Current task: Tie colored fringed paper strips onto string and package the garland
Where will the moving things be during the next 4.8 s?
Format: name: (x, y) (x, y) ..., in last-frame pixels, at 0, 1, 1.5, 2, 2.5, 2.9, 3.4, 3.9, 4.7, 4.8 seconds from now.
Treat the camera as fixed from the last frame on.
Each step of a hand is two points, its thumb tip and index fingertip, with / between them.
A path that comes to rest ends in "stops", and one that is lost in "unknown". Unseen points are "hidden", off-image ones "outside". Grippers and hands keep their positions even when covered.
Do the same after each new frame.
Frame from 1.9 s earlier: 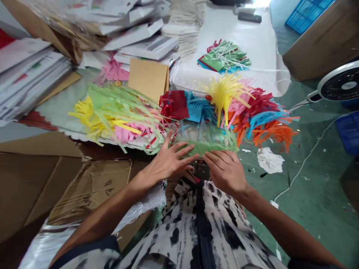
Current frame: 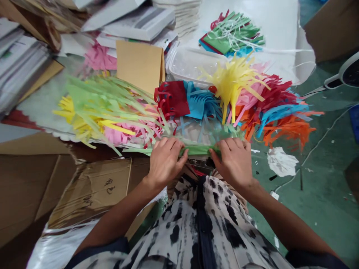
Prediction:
light green fringed paper: (199, 149) (192, 153) (203, 150) (201, 143) (203, 147) (201, 157) (201, 157) (201, 157) (199, 157) (197, 155)
left hand: (186, 149)/(183, 148) (157, 159)/(167, 160) (195, 153)/(197, 152) (185, 150)/(189, 148) (184, 152)/(193, 150) (194, 163)/(200, 161) (189, 158)/(188, 156) (186, 154)/(181, 156) (173, 160)/(186, 159) (166, 161)/(179, 157)
right hand: (212, 148)/(215, 148) (215, 161)/(209, 157) (219, 156)/(214, 154) (233, 151)/(226, 138) (242, 148)/(239, 144) (214, 169)/(202, 163) (217, 161)/(213, 160) (218, 157)/(221, 161) (222, 162)/(213, 158) (222, 163)/(214, 159)

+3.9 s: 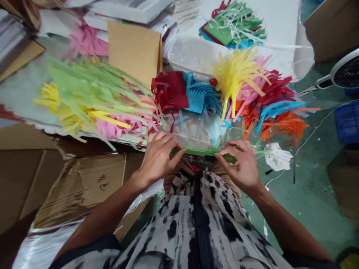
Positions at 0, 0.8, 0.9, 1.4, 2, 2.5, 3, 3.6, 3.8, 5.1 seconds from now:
light green fringed paper: (200, 152) (198, 152) (196, 150) (205, 151) (201, 150) (200, 150) (198, 161) (196, 183) (197, 185) (190, 178)
left hand: (185, 149)/(179, 151) (171, 154)/(185, 153) (163, 155)/(178, 152) (198, 151)/(197, 152) (191, 147)/(186, 147) (186, 158)/(198, 152) (188, 168)/(199, 164) (206, 179)/(202, 180) (207, 179)/(201, 175) (201, 156)/(194, 158)
right hand: (216, 152)/(219, 156) (221, 157)/(211, 153) (220, 158)/(212, 154) (212, 154)/(211, 152) (211, 147)/(214, 151) (213, 155)/(207, 151) (207, 163)/(200, 163) (215, 173)/(203, 174) (213, 163)/(206, 162) (200, 147)/(199, 155)

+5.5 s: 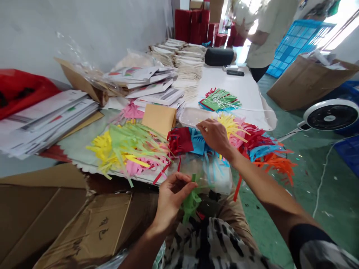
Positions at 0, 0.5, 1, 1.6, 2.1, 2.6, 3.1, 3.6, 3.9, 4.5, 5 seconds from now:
light green fringed paper: (191, 200) (183, 195) (182, 191) (180, 198) (187, 198) (195, 206) (197, 196) (225, 113) (211, 132) stops
light green fringed paper: (132, 140) (132, 140) (132, 140) (132, 140) (132, 140) (132, 140) (132, 140) (129, 140) (119, 129) (188, 197) (199, 206)
left hand: (196, 183)/(188, 183) (183, 177)/(181, 176) (184, 182)/(183, 183) (186, 187)/(187, 188) (190, 188)/(185, 185) (199, 191)/(202, 201) (199, 191)/(207, 192) (110, 131)/(108, 137) (110, 129)/(108, 132) (185, 198)/(178, 207) (196, 201)/(190, 210)
right hand: (198, 126)/(197, 129) (198, 119)/(197, 120) (186, 177)/(186, 178) (186, 183)/(187, 185) (190, 187)/(192, 188) (198, 181)/(201, 185) (194, 184)/(191, 187) (224, 140)/(220, 128) (212, 156)/(210, 149) (195, 198)/(187, 189) (226, 212)/(209, 180)

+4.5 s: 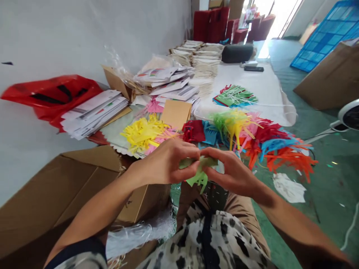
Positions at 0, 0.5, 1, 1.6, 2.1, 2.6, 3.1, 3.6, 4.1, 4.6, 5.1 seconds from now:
light green fringed paper: (199, 170) (208, 179) (215, 178) (213, 153) (210, 167) (210, 168) (208, 170) (210, 169) (214, 165) (208, 168) (215, 167)
left hand: (197, 165)/(191, 171) (205, 170)/(200, 175) (201, 194)/(205, 192) (187, 146)/(192, 138) (203, 184)/(212, 175) (202, 168)/(199, 170) (198, 164)/(194, 166) (203, 163)/(205, 161) (203, 172)/(214, 171) (190, 174)/(189, 170) (212, 184)/(216, 175)
right hand: (205, 168)/(199, 161) (229, 179)/(217, 154) (220, 171)/(221, 174) (232, 159)/(223, 160) (220, 178)/(212, 172) (220, 168)/(223, 172) (219, 165)/(223, 170) (220, 166)/(223, 169) (230, 178)/(223, 165) (225, 180)/(217, 170) (248, 167)/(247, 161)

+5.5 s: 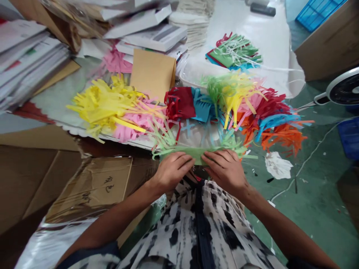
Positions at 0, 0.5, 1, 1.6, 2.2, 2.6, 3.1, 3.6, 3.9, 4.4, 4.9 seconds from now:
left hand: (189, 165)/(195, 161) (188, 150)/(182, 153) (187, 149)/(180, 150) (164, 157)/(176, 159) (191, 153)/(194, 153) (192, 153)/(194, 153) (187, 149)/(183, 150) (190, 152)/(196, 150) (174, 155)/(186, 154) (194, 151)/(195, 152) (193, 150)/(190, 150)
right hand: (205, 166)/(200, 159) (208, 153)/(211, 157) (208, 150)/(212, 154) (221, 161)/(207, 157) (206, 158)/(204, 156) (206, 154)/(204, 156) (209, 152)/(212, 156) (208, 154)/(203, 154) (218, 158)/(210, 156) (212, 157)/(210, 156) (209, 151)/(210, 155)

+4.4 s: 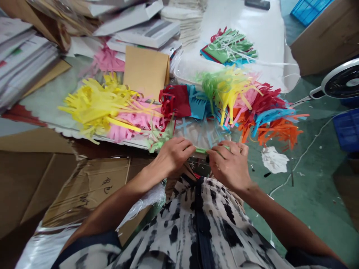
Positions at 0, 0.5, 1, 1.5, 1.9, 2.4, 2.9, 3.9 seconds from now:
light green fringed paper: (200, 150) (198, 149) (197, 150) (197, 159) (196, 171) (180, 237) outside (181, 205)
left hand: (191, 149)/(193, 150) (191, 148)/(187, 147) (186, 147)/(194, 146) (187, 164)/(193, 161) (192, 174)/(194, 173) (189, 228)/(190, 216) outside/(183, 258) (188, 186)/(182, 176)
right hand: (210, 154)/(208, 153) (207, 149)/(208, 152) (207, 149)/(202, 149) (203, 162)/(203, 159) (206, 172)/(199, 171) (195, 209)/(190, 214) (196, 255)/(190, 236) (190, 157)/(190, 160)

